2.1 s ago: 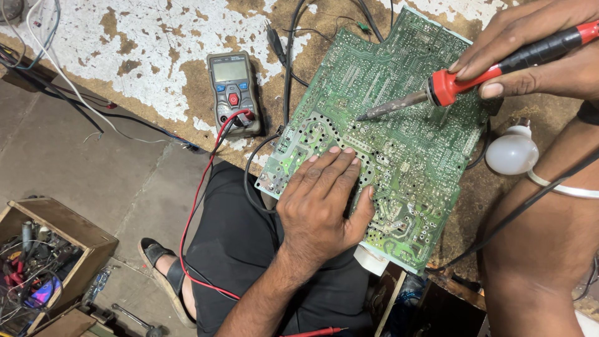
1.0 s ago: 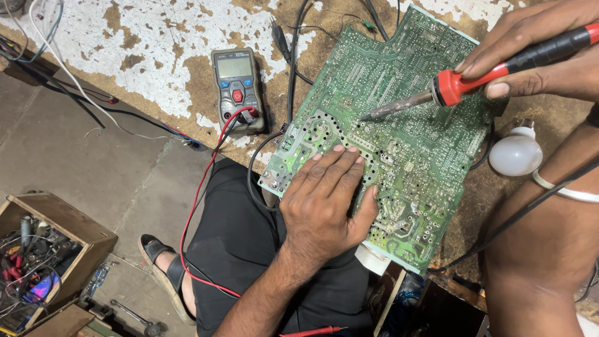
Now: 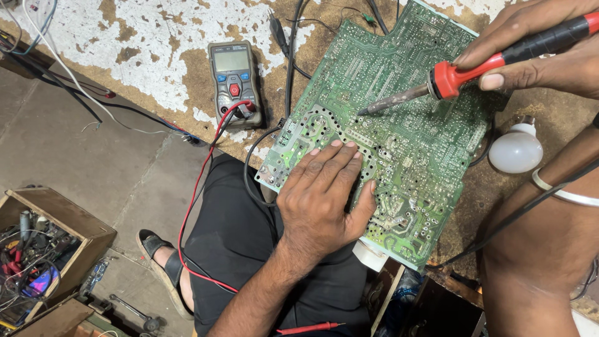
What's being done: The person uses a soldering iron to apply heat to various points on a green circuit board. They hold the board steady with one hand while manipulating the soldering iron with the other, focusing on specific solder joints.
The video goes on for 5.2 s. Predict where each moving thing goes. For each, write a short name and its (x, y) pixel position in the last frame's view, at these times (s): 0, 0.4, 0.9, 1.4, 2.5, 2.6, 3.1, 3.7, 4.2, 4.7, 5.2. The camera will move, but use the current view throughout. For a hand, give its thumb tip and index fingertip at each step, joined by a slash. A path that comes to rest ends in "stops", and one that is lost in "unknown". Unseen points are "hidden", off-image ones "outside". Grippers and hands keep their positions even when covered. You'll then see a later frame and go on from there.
red and black soldering iron: (446, 80) (446, 80) (452, 80) (458, 76) (454, 79) (454, 80) (452, 79) (453, 83) (453, 82) stops
right hand: (482, 81)/(467, 60) (481, 80)/(466, 62) (494, 82)/(474, 62) (500, 81)/(482, 63) (495, 82)/(476, 63) (496, 83)/(477, 64) (495, 83)/(476, 64) (494, 85)/(475, 68) (496, 85)/(476, 66) (492, 81)/(474, 61) (493, 81)/(474, 62)

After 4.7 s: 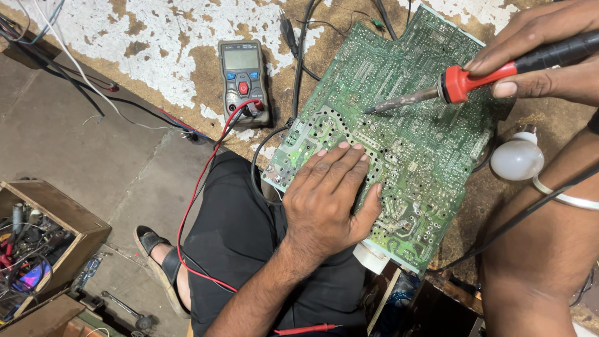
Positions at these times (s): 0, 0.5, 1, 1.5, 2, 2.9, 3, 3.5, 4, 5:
red and black soldering iron: (457, 83) (457, 85) (457, 82) (454, 84) (452, 81) (453, 81) (453, 78) (459, 76) (464, 73) (460, 79)
right hand: (496, 90)/(478, 69) (496, 89)/(478, 71) (494, 85)/(479, 62) (493, 90)/(475, 70) (487, 82)/(473, 63) (489, 84)/(474, 68) (488, 79)/(473, 60) (493, 74)/(479, 58) (498, 71)/(486, 54) (498, 78)/(481, 59)

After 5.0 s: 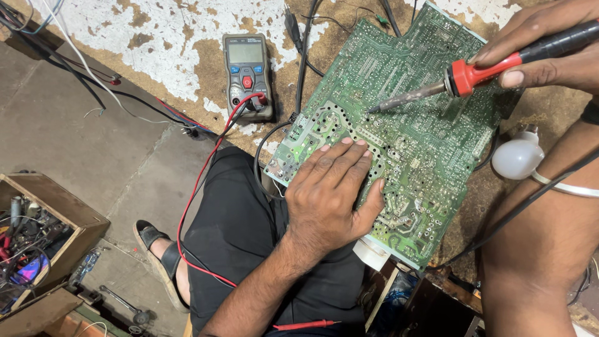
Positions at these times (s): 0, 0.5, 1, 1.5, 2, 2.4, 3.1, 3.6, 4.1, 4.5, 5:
red and black soldering iron: (462, 78) (463, 77) (463, 74) (463, 75) (456, 86) (443, 104) (456, 69) (450, 89) stops
right hand: (501, 78)/(484, 59) (500, 76)/(484, 59) (501, 69)/(486, 55) (499, 72)/(482, 56) (494, 94)/(476, 74) (478, 127)/(463, 101) (492, 63)/(480, 45) (488, 98)/(473, 76) (493, 99)/(475, 75) stops

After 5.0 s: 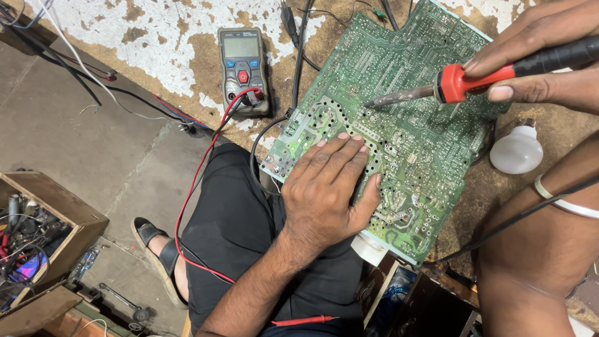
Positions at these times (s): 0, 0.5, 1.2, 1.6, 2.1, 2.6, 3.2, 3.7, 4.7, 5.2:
red and black soldering iron: (452, 83) (452, 84) (454, 81) (454, 81) (447, 92) (447, 92) (452, 81) (454, 84) (435, 107) (437, 102)
right hand: (494, 96)/(475, 71) (493, 96)/(475, 71) (495, 93)/(476, 70) (492, 93)/(473, 70) (488, 103)/(469, 79) (488, 101)/(470, 83) (491, 81)/(476, 65) (494, 84)/(479, 70) (470, 128)/(452, 105) (471, 118)/(455, 96)

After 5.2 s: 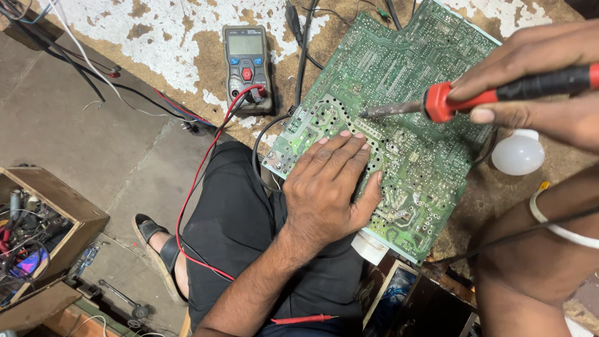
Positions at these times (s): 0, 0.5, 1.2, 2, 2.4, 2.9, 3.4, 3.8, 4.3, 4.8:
red and black soldering iron: (439, 102) (443, 95) (442, 95) (444, 93) (444, 95) (441, 101) (480, 91) (461, 88) (436, 98) (433, 98)
left hand: (376, 172)/(365, 148) (373, 173)/(364, 149) (375, 173)/(365, 149) (377, 173)/(367, 149) (376, 173)/(367, 150) (377, 173)/(366, 149) (364, 178)/(354, 166) (362, 174)/(351, 180) stops
right hand: (473, 118)/(458, 96) (478, 101)/(461, 84) (478, 103)/(461, 80) (482, 102)/(465, 81) (480, 102)/(464, 81) (479, 118)/(459, 95) (511, 109)/(496, 85) (494, 104)/(484, 72) (467, 116)/(453, 90) (465, 116)/(449, 91)

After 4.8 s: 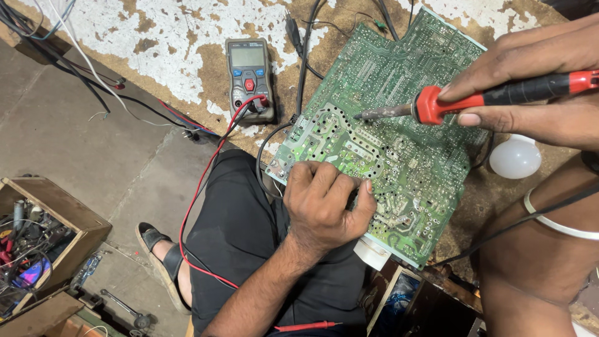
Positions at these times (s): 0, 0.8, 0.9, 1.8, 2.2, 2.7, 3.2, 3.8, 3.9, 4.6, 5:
red and black soldering iron: (431, 105) (432, 106) (432, 106) (442, 90) (429, 105) (438, 98) (437, 104) (439, 99) (437, 98) (420, 100) (399, 103)
left hand: (364, 181)/(351, 186) (365, 182)/(352, 186) (365, 182)/(352, 186) (366, 182)/(353, 188) (365, 181)/(353, 188) (365, 183)/(352, 188) (365, 183)/(353, 187) (364, 183)/(352, 188) (364, 183)/(352, 188) (341, 186)/(334, 192) (301, 183)/(292, 189)
right hand: (462, 122)/(446, 98) (467, 125)/(450, 97) (466, 125)/(449, 97) (476, 92)/(460, 74) (464, 116)/(449, 94) (475, 105)/(457, 86) (477, 111)/(457, 91) (476, 110)/(457, 88) (474, 109)/(457, 88) (455, 120)/(433, 92) (411, 120)/(393, 91)

